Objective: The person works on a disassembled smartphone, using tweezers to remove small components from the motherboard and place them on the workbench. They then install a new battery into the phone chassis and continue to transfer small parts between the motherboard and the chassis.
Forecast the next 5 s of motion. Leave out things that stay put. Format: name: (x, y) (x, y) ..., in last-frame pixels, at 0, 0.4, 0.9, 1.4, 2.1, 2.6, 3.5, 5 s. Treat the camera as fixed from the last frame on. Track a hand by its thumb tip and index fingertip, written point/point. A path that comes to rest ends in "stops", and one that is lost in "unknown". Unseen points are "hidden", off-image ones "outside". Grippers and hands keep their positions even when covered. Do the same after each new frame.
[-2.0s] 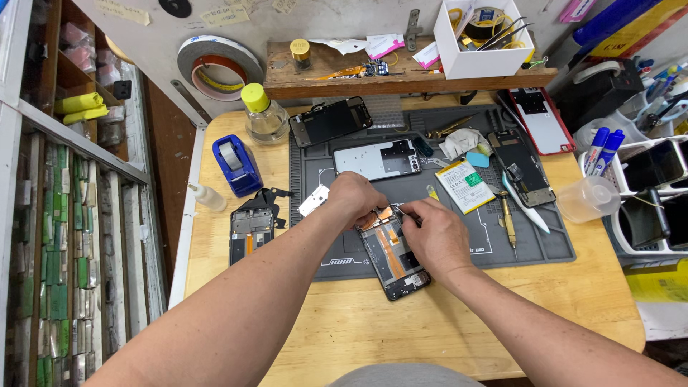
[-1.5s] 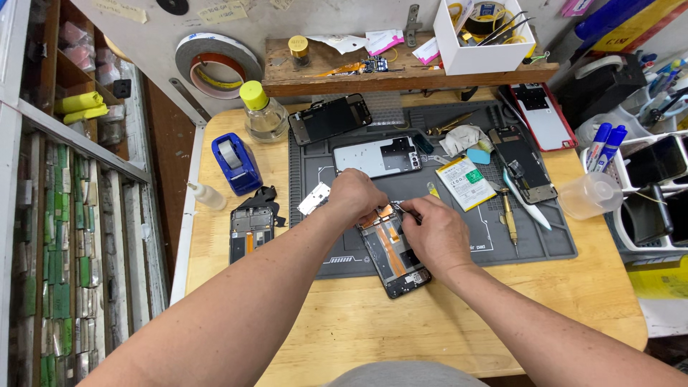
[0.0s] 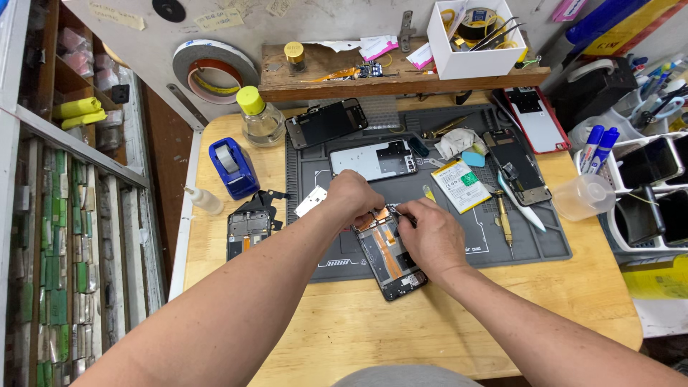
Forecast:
metal tweezers: (400, 214) (400, 214) (400, 216) (399, 217) (400, 219) (398, 217) (401, 216) (443, 241)
right hand: (403, 219)/(401, 213) (405, 220)/(404, 214) (406, 222)/(403, 217) (406, 224)/(403, 218) (407, 225)/(404, 220) (405, 223)/(402, 219) (407, 220)/(405, 216) (390, 213)/(395, 212)

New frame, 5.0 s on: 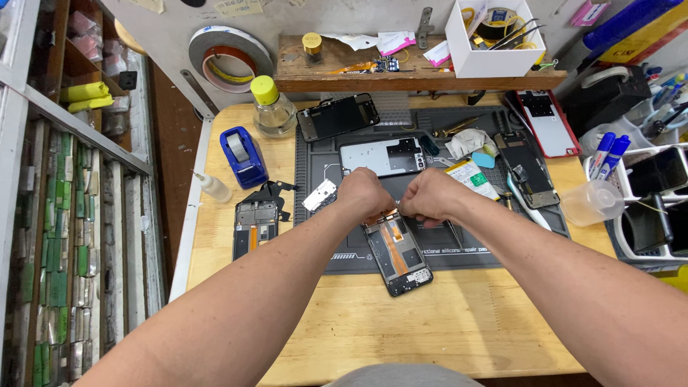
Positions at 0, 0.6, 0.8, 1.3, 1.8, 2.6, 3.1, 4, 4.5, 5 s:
right hand: (400, 212)/(405, 212) (407, 218)/(407, 219) (405, 217)/(409, 217) (407, 223)/(413, 222) (408, 222)/(411, 224) (406, 220)/(411, 221) (404, 219)/(412, 222) (406, 220)/(412, 222) (406, 220)/(410, 223) (405, 215)/(407, 217)

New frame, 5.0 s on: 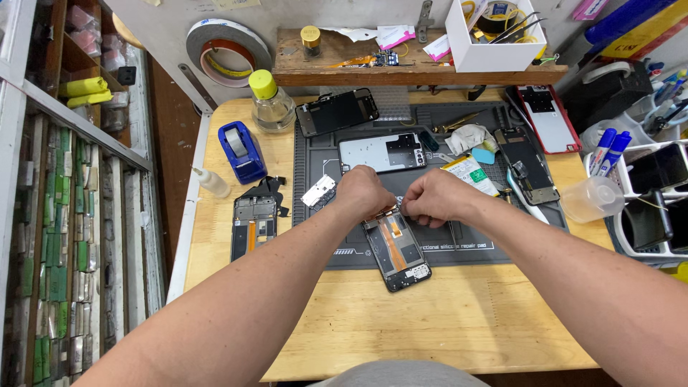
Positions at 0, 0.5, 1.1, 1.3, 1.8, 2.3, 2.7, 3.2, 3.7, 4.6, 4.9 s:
black phone chassis with orange flex cable and motherboard: (392, 245) (394, 246) (395, 245) (395, 245) (395, 248) (397, 244) (398, 243) (394, 240) (399, 228) (401, 221) (402, 228)
left hand: (394, 205)/(378, 196) (394, 205)/(378, 196) (394, 204)/(377, 198) (394, 204)/(378, 198) (394, 207)/(379, 206) (393, 203)/(381, 202) (382, 189)/(386, 185) (380, 225)/(371, 223) (387, 218)/(386, 206) (394, 197)/(397, 195) (396, 192)/(396, 201)
right hand: (403, 211)/(405, 213) (404, 214)/(408, 215) (421, 240)/(422, 244) (425, 249)/(428, 254) (431, 263)/(433, 268) (420, 288)/(436, 253) (401, 293)/(427, 229) (412, 235)/(413, 222) (426, 190)/(420, 185) (432, 185)/(430, 181) (429, 191)/(427, 191)

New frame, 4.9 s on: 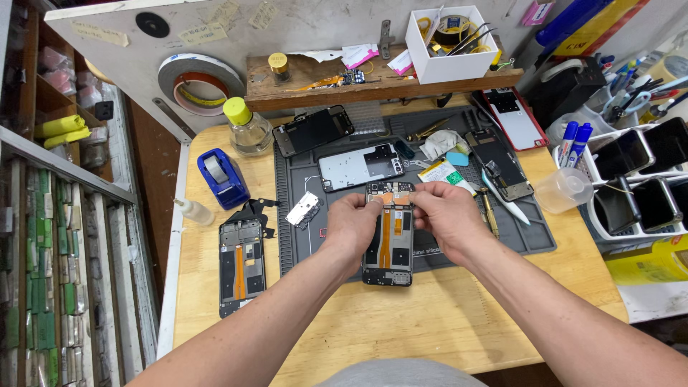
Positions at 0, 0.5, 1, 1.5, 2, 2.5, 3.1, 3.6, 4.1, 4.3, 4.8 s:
left hand: (378, 199)/(381, 208) (375, 206)/(379, 216) (377, 215)/(364, 208) (396, 243)/(388, 220) (399, 242)/(391, 211) (412, 241)/(392, 216) (413, 244)/(400, 212) (412, 244)/(400, 213) (404, 241)/(397, 210) stops
right hand: (410, 195)/(409, 196) (411, 208)/(407, 206) (406, 221)/(403, 205) (428, 218)/(439, 208) (426, 226)/(442, 207) (426, 226)/(442, 207) (432, 235)/(441, 210) (435, 234)/(443, 211) (431, 233)/(440, 209) stops

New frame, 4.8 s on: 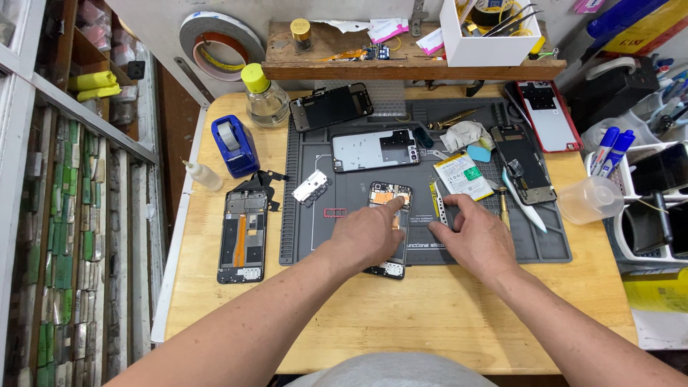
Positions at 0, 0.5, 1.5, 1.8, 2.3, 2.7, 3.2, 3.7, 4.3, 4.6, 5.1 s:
black phone chassis with orange flex cable and motherboard: (389, 229) (389, 230) (383, 233) (383, 233) (383, 233) (389, 230) (395, 207) (401, 204) (381, 224) stops
silver metal shield plate: (311, 186) (311, 186) (311, 185) (312, 187) (391, 185) (427, 176) (448, 208) (445, 216) (445, 216) (445, 216) hidden
white phone battery with green sticker: (463, 177) (463, 177) (463, 177) (463, 177) (463, 177) (463, 177) (463, 177) (458, 179) (454, 173) (464, 154) (388, 193)
left hand: (400, 234)/(399, 198) (402, 233)/(398, 199) (313, 201)/(298, 185) (309, 202)/(290, 189) (366, 182)/(368, 178) (389, 211)/(359, 180) (397, 238)/(383, 167) (394, 236)/(385, 170) (357, 188)/(343, 169) (378, 174)/(378, 171) (386, 207)/(372, 182)
right hand: (430, 227)/(447, 204) (429, 224)/(446, 205) (430, 227)/(446, 208) (428, 228)/(444, 208) (400, 183)/(398, 182) (446, 172)/(445, 171) (468, 209)/(468, 211) (460, 207)/(467, 209) (446, 197)/(485, 170) (476, 156)/(483, 160) (400, 205)/(400, 208)

